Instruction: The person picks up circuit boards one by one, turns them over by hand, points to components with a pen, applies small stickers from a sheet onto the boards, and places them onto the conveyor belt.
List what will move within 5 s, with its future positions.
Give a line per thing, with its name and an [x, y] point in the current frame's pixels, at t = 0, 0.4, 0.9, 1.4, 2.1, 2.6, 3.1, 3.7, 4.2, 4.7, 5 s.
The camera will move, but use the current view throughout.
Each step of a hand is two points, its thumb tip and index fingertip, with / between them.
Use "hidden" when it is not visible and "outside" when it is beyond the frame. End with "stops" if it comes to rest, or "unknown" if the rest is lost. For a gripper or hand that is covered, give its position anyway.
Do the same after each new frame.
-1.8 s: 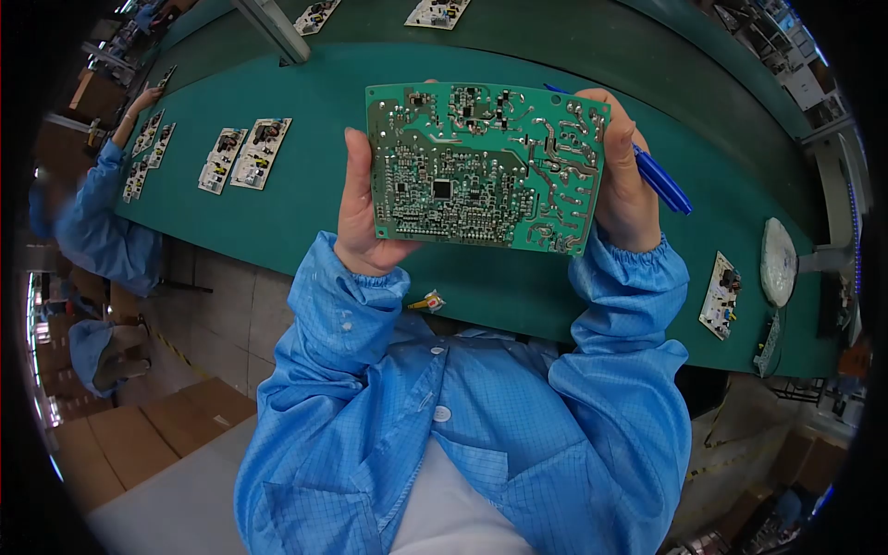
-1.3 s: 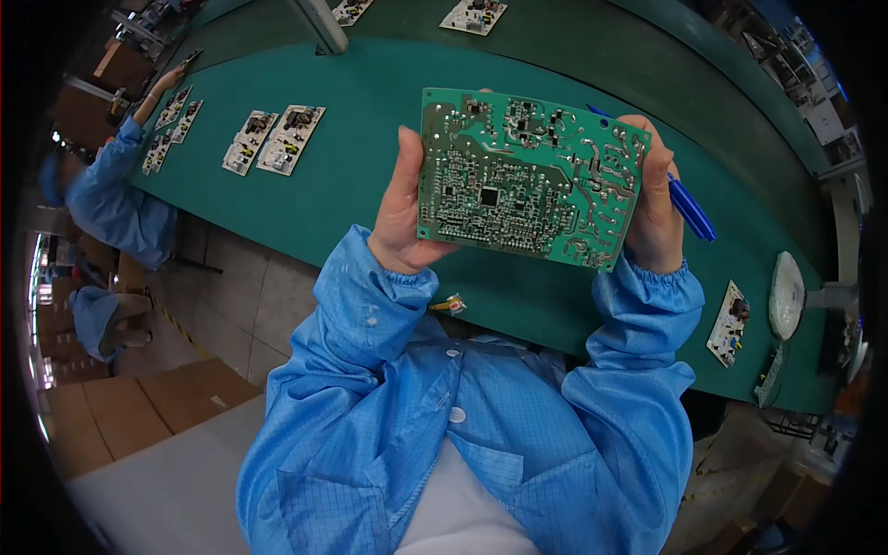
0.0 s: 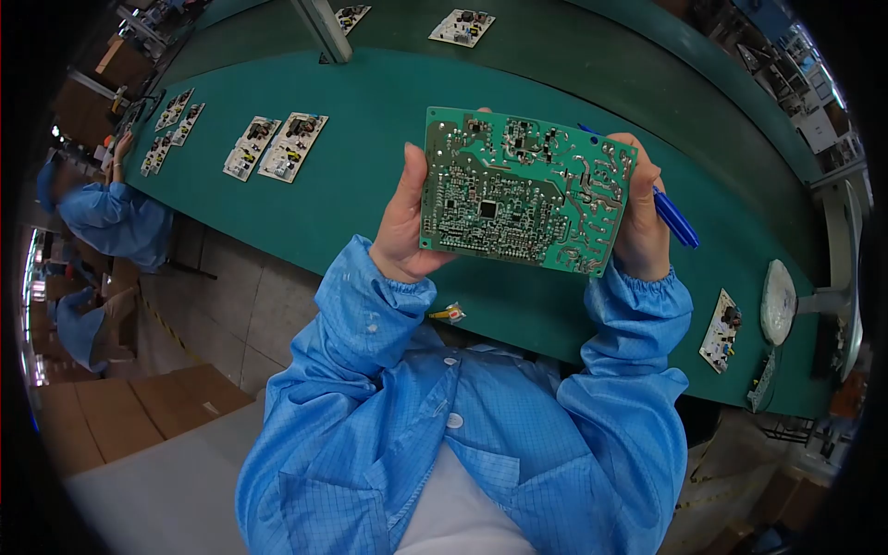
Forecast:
green and cream circuit board: [524, 190] [513, 189] [531, 170] [526, 148] [466, 124] [447, 100] [432, 102] [333, 118] [332, 120] [344, 126] [350, 129]
blue pen: [662, 203] [655, 213] [655, 223] [656, 222] [581, 214] [648, 159] [676, 168] [503, 135] [494, 129] [491, 122] [500, 117]
right hand: [655, 166]/[592, 151] [642, 197]/[587, 163] [587, 194]/[603, 158] [596, 179]/[629, 148] [528, 178]/[556, 145] [615, 173]/[601, 79] [651, 144]/[630, 96] [494, 132]/[497, 122] [491, 126]/[487, 116] [494, 126]/[488, 112] [496, 117]/[497, 104]

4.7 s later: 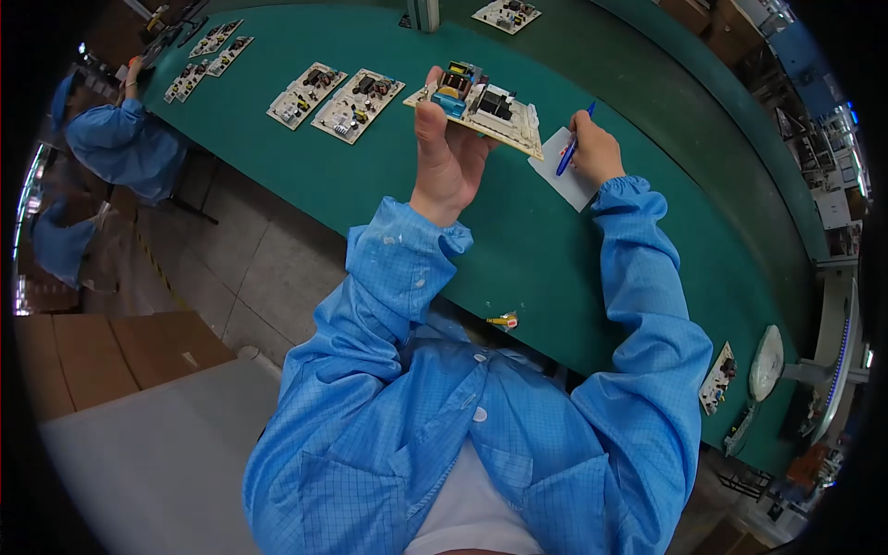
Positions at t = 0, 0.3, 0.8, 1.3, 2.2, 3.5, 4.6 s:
green and cream circuit board: [479, 110] [490, 116] [529, 139] [528, 135] [526, 159] [544, 218] [706, 400]
blue pen: [576, 140] [586, 139] [627, 184] [612, 190] [695, 259] [679, 313] [697, 468]
small red arrow sticker: hidden hidden hidden [557, 192] [524, 209] [444, 212] [693, 382]
left hand: [412, 113]/[435, 67] [429, 119]/[445, 67] [506, 152]/[484, 74] [503, 157]/[485, 77] [473, 168]/[506, 78] [439, 129]/[603, 159] [723, 336]/[722, 361]
right hand: [577, 145]/[576, 130] [581, 137]/[587, 126] [577, 181]/[609, 160] [561, 188]/[593, 171] [695, 254]/[644, 188] [619, 319]/[668, 266] [701, 450]/[704, 446]

